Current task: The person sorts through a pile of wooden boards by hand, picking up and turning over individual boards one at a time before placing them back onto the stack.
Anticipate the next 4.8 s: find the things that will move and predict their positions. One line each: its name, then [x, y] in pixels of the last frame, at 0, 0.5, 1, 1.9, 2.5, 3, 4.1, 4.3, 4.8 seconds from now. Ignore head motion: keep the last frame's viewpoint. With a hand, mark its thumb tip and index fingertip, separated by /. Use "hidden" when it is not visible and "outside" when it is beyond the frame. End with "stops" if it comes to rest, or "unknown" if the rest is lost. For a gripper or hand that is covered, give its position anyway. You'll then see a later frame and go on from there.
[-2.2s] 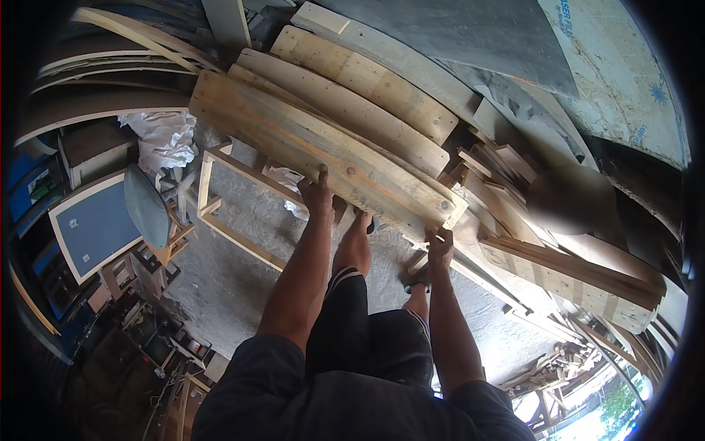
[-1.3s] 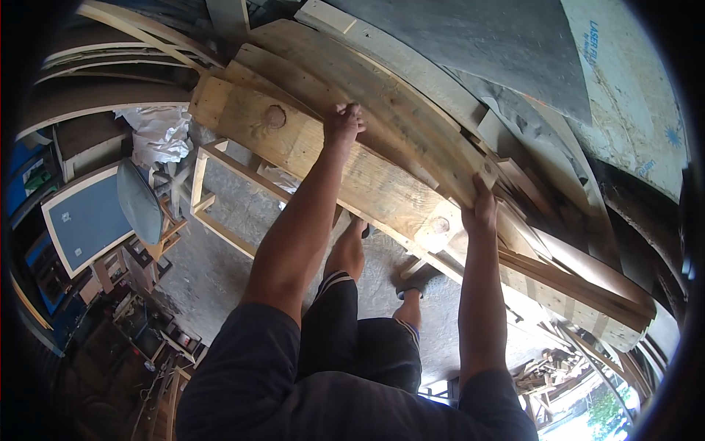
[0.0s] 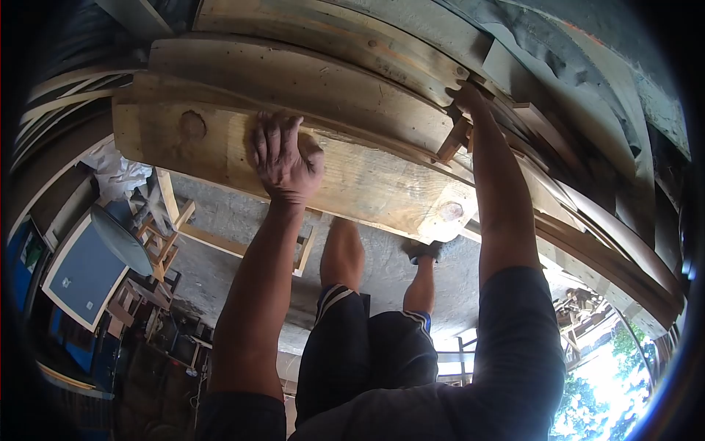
yellowish board with a large knot at each end: [308, 165] [308, 165] [323, 180] [362, 45] [358, 41] [367, 45] [350, 46] [352, 49] [332, 41]
pale banded board with many nail holes: hidden hidden hidden [298, 173] [298, 173] [298, 173] [298, 173] [298, 173] [271, 165]
left hand: [307, 140]/[298, 117] [307, 141]/[296, 116] [249, 184]/[229, 190] [321, 151]/[310, 124] [329, 152]/[314, 127] [338, 152]/[319, 125] [340, 154]/[318, 127] [338, 153]/[318, 127] [261, 178]/[251, 178]
right hand: [444, 91]/[451, 81] [480, 165]/[488, 154] [504, 211]/[499, 195] [488, 91]/[503, 98] [469, 94]/[487, 98] [471, 91]/[477, 95] [438, 86]/[460, 74] [442, 90]/[469, 77] [436, 228]/[453, 202]

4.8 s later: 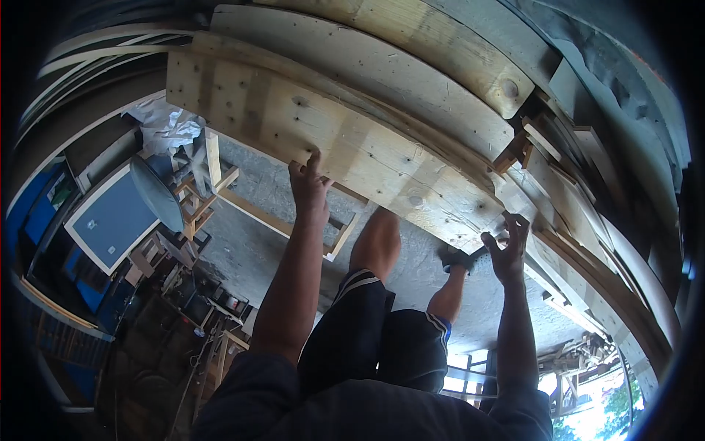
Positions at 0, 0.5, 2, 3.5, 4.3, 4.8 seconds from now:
pale banded board with many nail holes: [328, 141] [363, 119] [420, 31] [420, 31] hidden hidden
orange-brown wooden board with wavy grain: hidden hidden [364, 140] [365, 152] [431, 45] [421, 36]
left hand: [316, 151]/[305, 151] [342, 142]/[330, 126] [404, 119]/[397, 106] [323, 150]/[314, 148] [395, 122]/[388, 102] [398, 121]/[390, 107]
right hand: [483, 237]/[503, 213] [529, 233]/[545, 213] [519, 137]/[525, 133] [499, 247]/[504, 236] [548, 123]/[549, 121] [525, 108]/[544, 109]

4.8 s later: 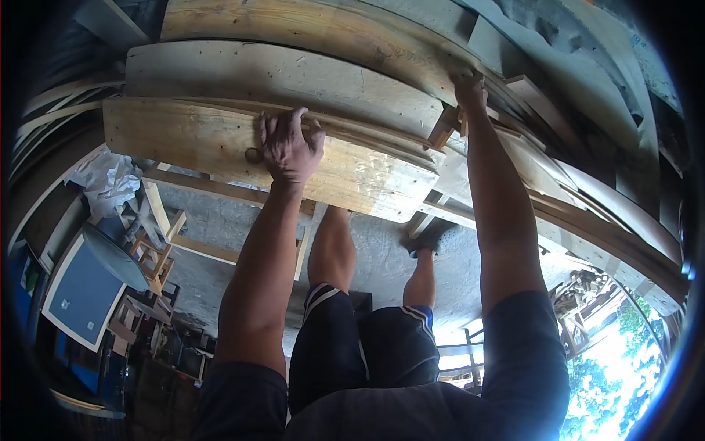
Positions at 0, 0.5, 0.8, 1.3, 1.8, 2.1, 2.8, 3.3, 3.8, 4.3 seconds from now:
orange-brown wooden board with wavy grain: [325, 30] [314, 32] [312, 39] [296, 32] [296, 32] [296, 32] hidden hidden hidden hidden
yellow board with two dark central knots: [268, 149] [268, 149] [268, 149] [267, 147] [254, 151] [251, 145] [332, 30] [305, 25] [306, 28] hidden
greyish board with brown cross stripes: hidden hidden hidden hidden hidden hidden [264, 147] [264, 147] [268, 150] [317, 26]
left hand: [315, 123]/[304, 110] [314, 125]/[306, 112] [311, 125]/[307, 113] [241, 172]/[248, 178] [251, 171]/[247, 178] [248, 180]/[240, 161] [245, 183]/[248, 177] [253, 177]/[251, 177] [248, 171]/[245, 162] [294, 110]/[292, 107]
right hand: [450, 76]/[471, 72] [419, 63]/[443, 58] [434, 71]/[449, 67] [416, 210]/[419, 202] [386, 226]/[400, 216] [411, 208]/[414, 192] [476, 92]/[479, 81] [448, 81]/[458, 74] [420, 185]/[438, 182] [475, 78]/[490, 80]

